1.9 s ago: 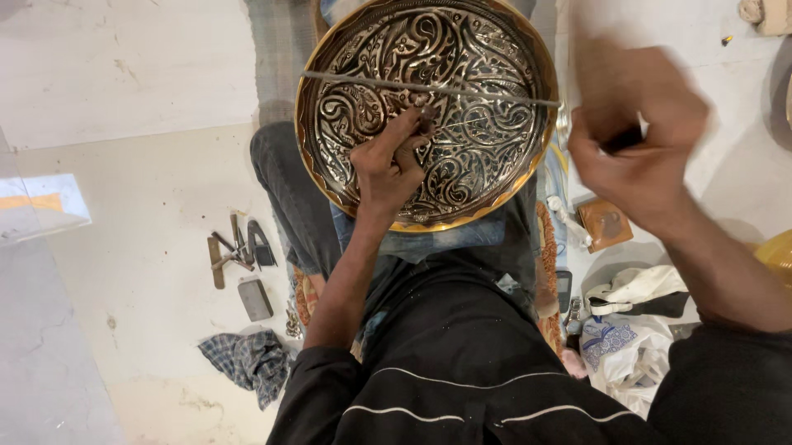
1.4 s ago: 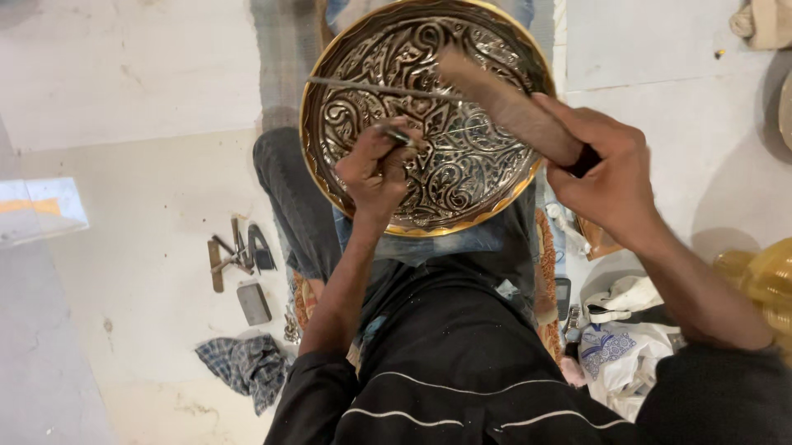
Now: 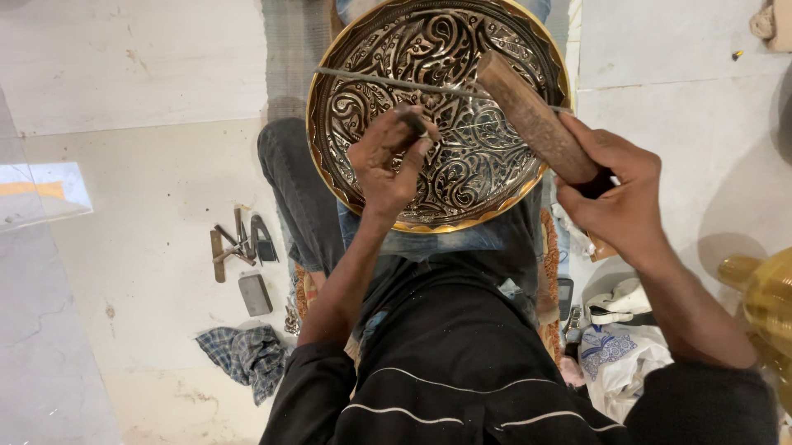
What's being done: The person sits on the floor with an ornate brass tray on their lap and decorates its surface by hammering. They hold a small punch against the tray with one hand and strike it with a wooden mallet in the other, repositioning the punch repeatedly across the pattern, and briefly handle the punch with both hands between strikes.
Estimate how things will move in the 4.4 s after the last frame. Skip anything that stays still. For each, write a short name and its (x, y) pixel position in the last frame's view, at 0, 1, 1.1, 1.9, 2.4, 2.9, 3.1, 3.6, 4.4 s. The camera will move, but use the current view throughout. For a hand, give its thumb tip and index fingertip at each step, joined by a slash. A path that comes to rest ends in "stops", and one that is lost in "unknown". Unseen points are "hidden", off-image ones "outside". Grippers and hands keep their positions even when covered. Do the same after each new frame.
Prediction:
wooden mallet stick: (551, 133) (556, 129) (562, 113) (542, 212) (570, 153) (526, 131) (520, 133) (505, 120) (583, 198)
small metal punch: (415, 125) (441, 123) (444, 123) (485, 155) (474, 127) (391, 122) (409, 118) (420, 123) (474, 139)
left hand: (423, 135)/(414, 106) (416, 136)/(428, 113) (416, 142)/(439, 113) (438, 141)/(499, 141) (436, 134)/(473, 120) (413, 129)/(392, 108) (422, 131)/(409, 107) (417, 129)/(417, 110) (429, 143)/(476, 123)
right hand: (563, 185)/(558, 115) (576, 152)/(542, 96) (583, 159)/(584, 94) (530, 233)/(558, 206) (562, 199)/(584, 145) (552, 165)/(533, 98) (530, 182)/(532, 114) (527, 160)/(513, 93) (547, 213)/(578, 175)

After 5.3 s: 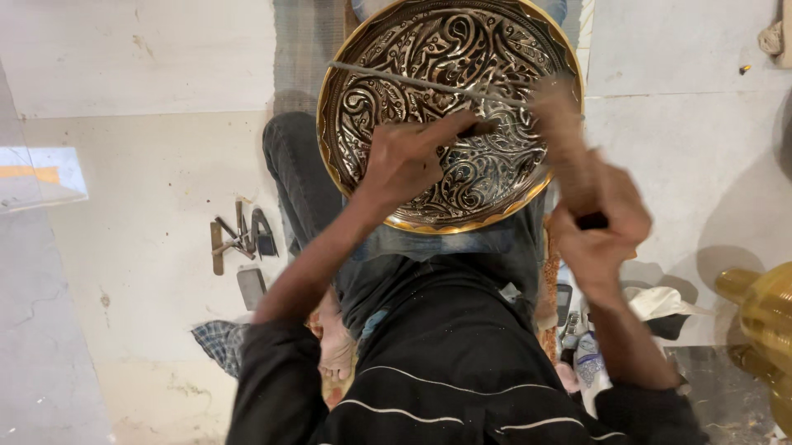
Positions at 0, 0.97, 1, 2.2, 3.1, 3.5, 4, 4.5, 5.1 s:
wooden mallet stick: (569, 161) (536, 243) (532, 242) (542, 230) (567, 221) (620, 204) (608, 191) (563, 181) (531, 172)
small metal punch: (478, 127) (449, 135) (449, 135) (492, 158) (506, 182) (506, 178) (507, 180) (502, 176) (494, 176)
left hand: (436, 137)/(473, 114) (455, 155)/(453, 124) (456, 155)/(455, 125) (458, 164)/(498, 142) (459, 172)/(510, 171) (457, 171)/(511, 165) (460, 180)/(518, 167) (453, 174)/(510, 166) (456, 175)/(518, 165)
right hand: (568, 204)/(591, 150) (485, 266)/(487, 268) (483, 266)/(484, 268) (508, 248)/(523, 248) (538, 255)/(554, 257) (556, 239)/(569, 232) (556, 233)/(568, 236) (554, 225)/(568, 219) (562, 220)/(574, 215)

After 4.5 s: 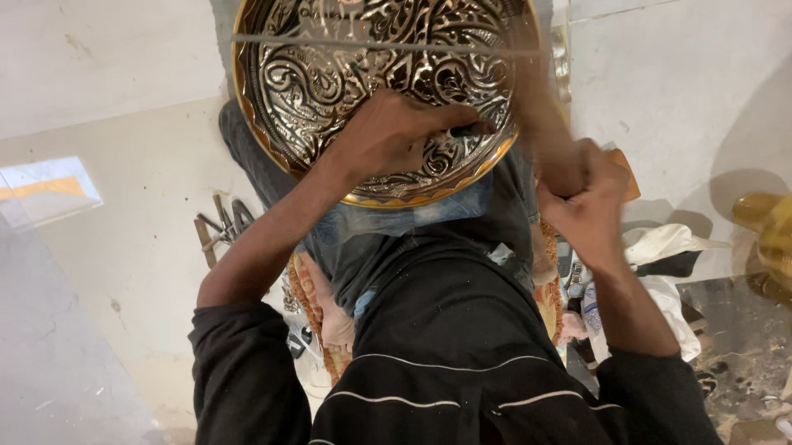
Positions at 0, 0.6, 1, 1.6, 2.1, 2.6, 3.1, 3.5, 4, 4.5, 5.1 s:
wooden mallet stick: (544, 124) (508, 118) (506, 111) (514, 97) (590, 92) (515, 96) (608, 76) (493, 97) (477, 88) (474, 103) (542, 57)
small metal punch: (473, 129) (461, 131) (458, 127) (470, 124) (468, 124) (465, 122) (462, 120) (452, 121) (446, 120) (450, 116) (455, 112)
left hand: (419, 134)/(478, 116) (421, 136)/(485, 114) (424, 128)/(471, 106) (420, 134)/(474, 108) (419, 135)/(466, 108) (419, 131)/(470, 105) (416, 132)/(459, 103) (419, 130)/(467, 99) (412, 134)/(449, 103) (413, 132)/(455, 91) (410, 134)/(446, 98)
right hand: (539, 174)/(553, 166) (547, 168)/(560, 161) (537, 165)/(552, 158) (543, 154)/(564, 145) (542, 145)/(556, 142) (535, 151)/(552, 142) (544, 148)/(558, 137) (539, 155)/(550, 139) (537, 148)/(552, 132) (550, 150)/(560, 131) (539, 150)/(558, 123)

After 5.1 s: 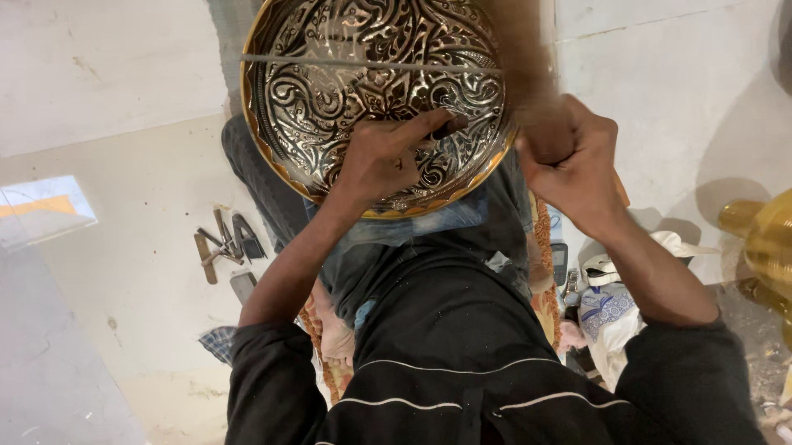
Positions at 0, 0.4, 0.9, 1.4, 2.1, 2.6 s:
wooden mallet stick: (530, 74) (458, 108) (455, 98) (451, 105) (442, 98) (436, 96)
right hand: (531, 160)/(548, 134) (537, 154)/(546, 134) (526, 152)/(537, 123) (530, 150)/(537, 121) (526, 152)/(527, 118) (527, 144)/(529, 108)

